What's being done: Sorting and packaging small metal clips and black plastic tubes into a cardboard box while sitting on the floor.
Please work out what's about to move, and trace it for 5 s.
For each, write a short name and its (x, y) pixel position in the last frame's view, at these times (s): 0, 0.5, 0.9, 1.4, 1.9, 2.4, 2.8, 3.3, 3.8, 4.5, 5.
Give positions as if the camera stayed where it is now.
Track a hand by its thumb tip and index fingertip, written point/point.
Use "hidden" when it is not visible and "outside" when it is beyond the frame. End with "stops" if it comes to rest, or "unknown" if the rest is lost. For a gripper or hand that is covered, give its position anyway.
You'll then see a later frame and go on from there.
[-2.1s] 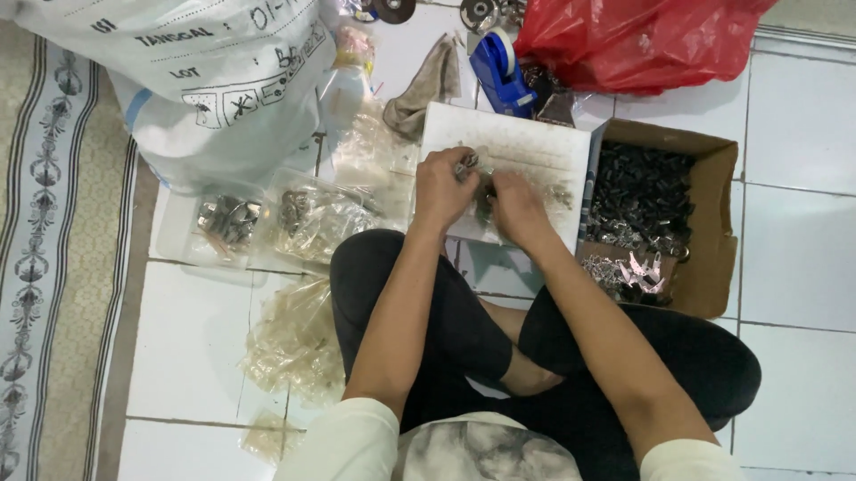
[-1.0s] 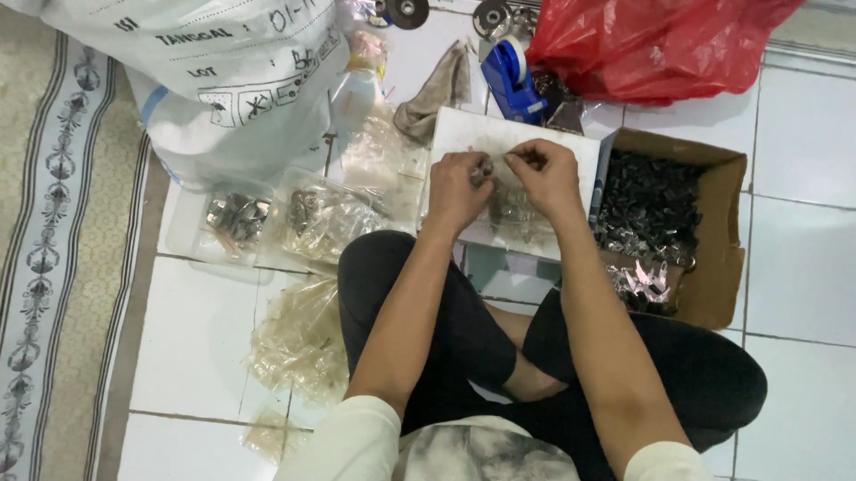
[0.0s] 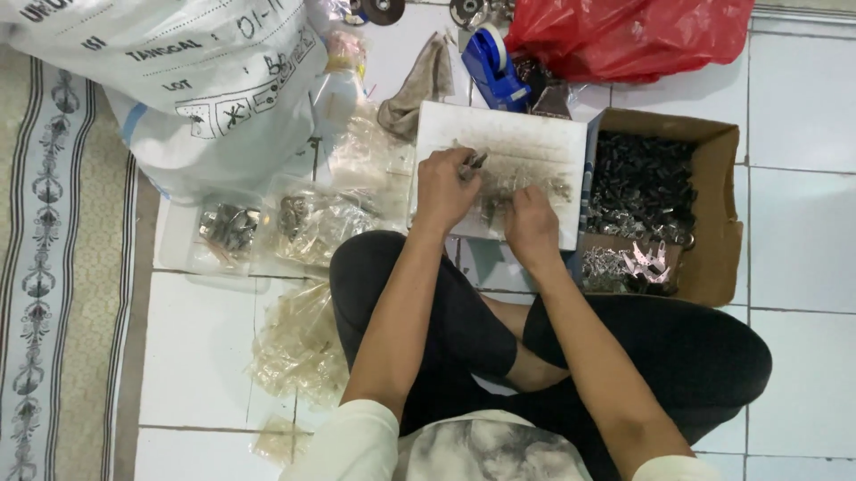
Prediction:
small bunch of metal clips: (472, 164) (480, 166) (478, 167) (480, 165) (491, 172) (499, 180) (506, 191) (505, 184) (502, 194) stops
left hand: (476, 176)/(473, 155) (485, 183)/(482, 157) (483, 181)/(478, 157) (483, 182)/(478, 157) (482, 174)/(490, 160) (493, 174)/(496, 165) (502, 183)/(505, 176) (493, 171)/(495, 167) (479, 197)/(481, 191) (482, 195)/(483, 190) (489, 203)/(492, 151)
right hand: (513, 207)/(514, 204) (500, 153)/(496, 147) (505, 202)/(506, 189) (494, 161)/(497, 148) (508, 166)/(503, 156) (520, 175)/(516, 168) (517, 184)/(515, 178) (512, 191)/(518, 189) (511, 195)/(519, 190) (524, 197)/(531, 192) (503, 230)/(501, 195)

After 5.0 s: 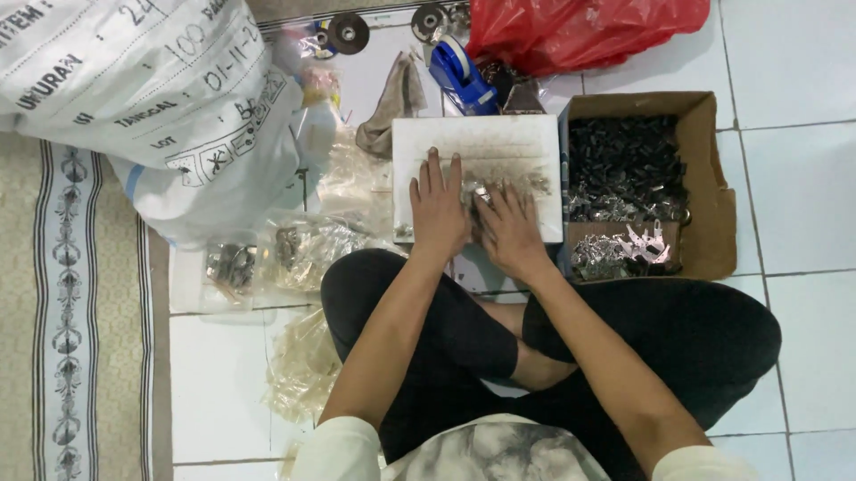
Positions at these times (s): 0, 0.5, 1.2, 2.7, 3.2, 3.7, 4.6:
small bunch of metal clips: (480, 195) (474, 212) (480, 204) hidden hidden hidden hidden
left hand: (463, 208)/(456, 158) (461, 203)/(464, 171) (464, 203)/(465, 192) (237, 278)/(234, 268) (423, 207)/(418, 180) (589, 245)/(594, 241) (609, 240)/(617, 237)
right hand: (483, 232)/(475, 198) (478, 243)/(479, 199) (486, 214)/(486, 194) (268, 267)/(260, 244) (481, 236)/(480, 222) (671, 254)/(675, 252) (666, 238)/(664, 234)

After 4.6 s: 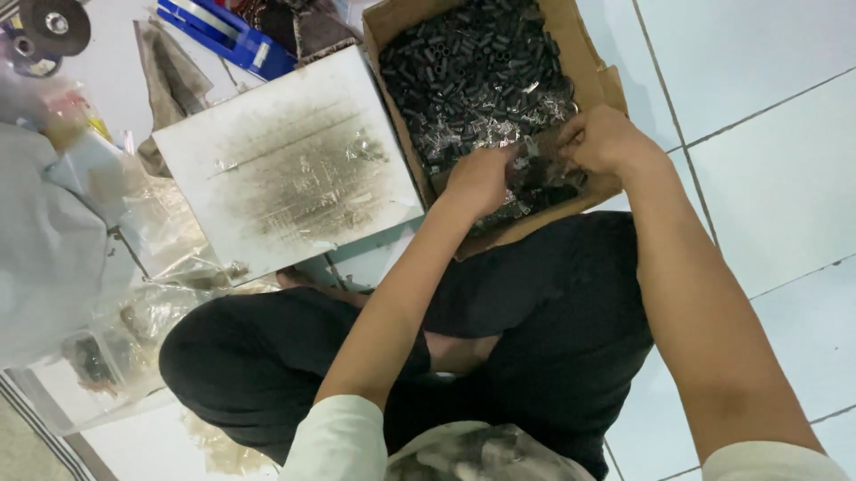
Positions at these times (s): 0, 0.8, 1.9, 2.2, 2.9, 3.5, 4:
bunch of flat silver metal levers: hidden (520, 145) (495, 147) (513, 161) hidden hidden (497, 145)
left hand: (496, 185)/(507, 174) (511, 152)/(521, 146) (502, 144)/(488, 128) (508, 159)/(517, 158) (483, 171)/(493, 162) (487, 173)/(494, 169) (504, 162)/(498, 157)
right hand: (565, 154)/(564, 145) (533, 136)/(530, 128) (535, 129)/(552, 144) (529, 171)/(526, 160) (554, 162)/(561, 154) (522, 162)/(519, 146) (511, 152)/(510, 145)

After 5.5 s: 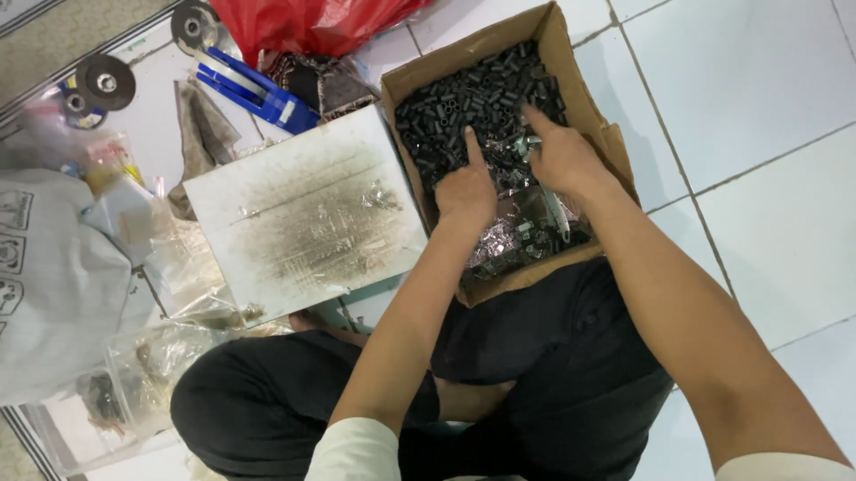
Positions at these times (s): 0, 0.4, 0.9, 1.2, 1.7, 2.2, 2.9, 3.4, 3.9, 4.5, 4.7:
bunch of flat silver metal levers: hidden hidden hidden hidden hidden (477, 151) (454, 145) (434, 135) (413, 166) (393, 190) (407, 183)
left hand: (479, 187)/(467, 133) (481, 202)/(456, 155) (494, 211)/(494, 197) (451, 168)/(429, 122) (472, 217)/(466, 189) (474, 154)/(483, 152) (456, 116)/(468, 125) (430, 132)/(448, 129) (419, 160)/(435, 161) (401, 181)/(418, 178) (412, 174)/(428, 168)
right hand: (535, 156)/(527, 113) (540, 175)/(528, 152) (494, 146)/(461, 121) (527, 149)/(519, 146) (481, 127)/(478, 119) (490, 127)/(491, 150) (460, 128)/(448, 104) (465, 202)/(459, 181) (442, 215)/(436, 192) (504, 146)/(496, 127) (470, 185)/(458, 162)

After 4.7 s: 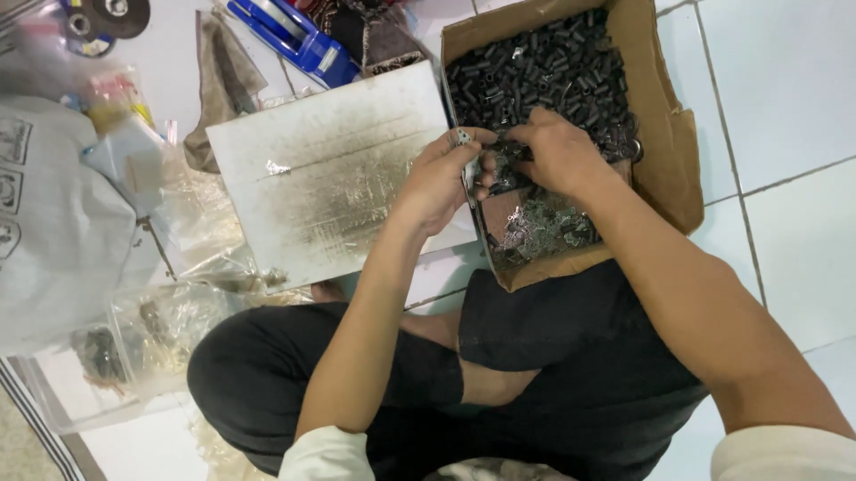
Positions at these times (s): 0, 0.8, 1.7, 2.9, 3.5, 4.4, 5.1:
bunch of flat silver metal levers: (468, 154) (470, 146) hidden hidden hidden hidden (445, 125)
left hand: (476, 144)/(492, 140) (469, 139)/(490, 141) (500, 165)/(514, 169) (527, 208)/(536, 179) (516, 187)/(516, 160) (531, 190)/(527, 193) (462, 115)/(461, 92)
right hand: (521, 163)/(510, 137) (555, 123)/(549, 101) (591, 131)/(592, 122) (542, 130)/(519, 102) (536, 122)/(515, 108) (493, 137)/(493, 128) (510, 112)/(508, 110)

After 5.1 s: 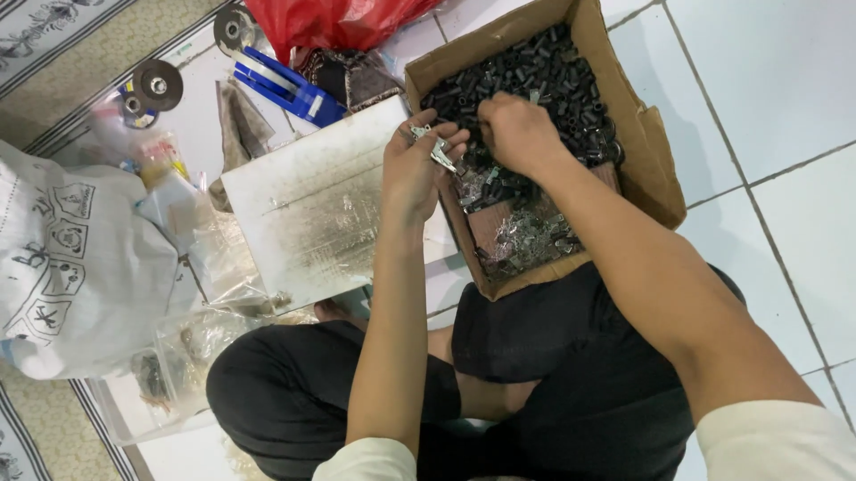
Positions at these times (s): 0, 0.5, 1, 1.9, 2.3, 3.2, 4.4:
bunch of flat silver metal levers: (436, 147) (417, 130) (371, 179) (367, 201) (354, 201) stops
left hand: (433, 136)/(433, 116) (416, 144)/(411, 115) (350, 203)/(348, 180) (349, 209)/(351, 183) (498, 220)/(504, 216) (534, 198)/(539, 207) (524, 202)/(535, 211)
right hand: (488, 128)/(487, 126) (423, 142)/(421, 122) (375, 188)/(374, 171) (442, 163)/(428, 145) (573, 228)/(586, 205) (618, 206)/(625, 210) (604, 155)/(592, 157)

